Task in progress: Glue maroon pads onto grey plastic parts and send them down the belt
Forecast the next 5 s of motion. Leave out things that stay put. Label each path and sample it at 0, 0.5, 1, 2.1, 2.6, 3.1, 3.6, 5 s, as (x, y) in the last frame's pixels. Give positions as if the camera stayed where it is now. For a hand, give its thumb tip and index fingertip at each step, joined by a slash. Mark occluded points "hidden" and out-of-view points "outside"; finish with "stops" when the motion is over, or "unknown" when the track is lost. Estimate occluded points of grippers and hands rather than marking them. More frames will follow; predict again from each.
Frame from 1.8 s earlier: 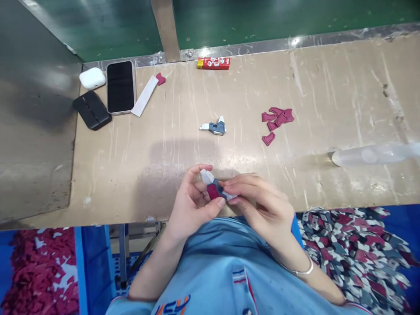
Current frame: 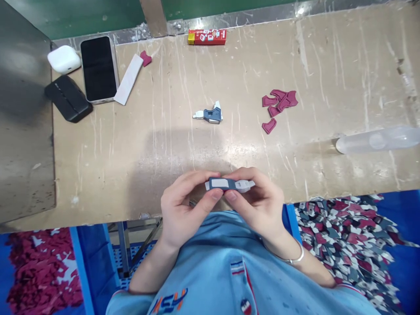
grey plastic part with maroon pad: (228, 185) (234, 204) (237, 201) (312, 172) (351, 171) stops
grey and white plastic part: (211, 115) (211, 115) (211, 115) (211, 115) (217, 114) (234, 156) (248, 170) (214, 163)
translucent glue bottle with needle tip: (377, 140) (377, 140) (377, 140) (377, 140) (377, 140) (374, 127) (296, 140) hidden
left hand: (224, 188)/(224, 177) (221, 195)/(230, 193) (233, 205)/(230, 190) (241, 178)/(238, 129) (217, 122)/(210, 118) (223, 171)/(216, 166) (236, 178)/(247, 160) (220, 178)/(216, 148)
right hand: (217, 188)/(224, 186) (228, 175)/(238, 198) (232, 216)/(225, 198) (330, 161)/(312, 150) outside (373, 128)/(335, 130) (346, 117)/(295, 127) unknown

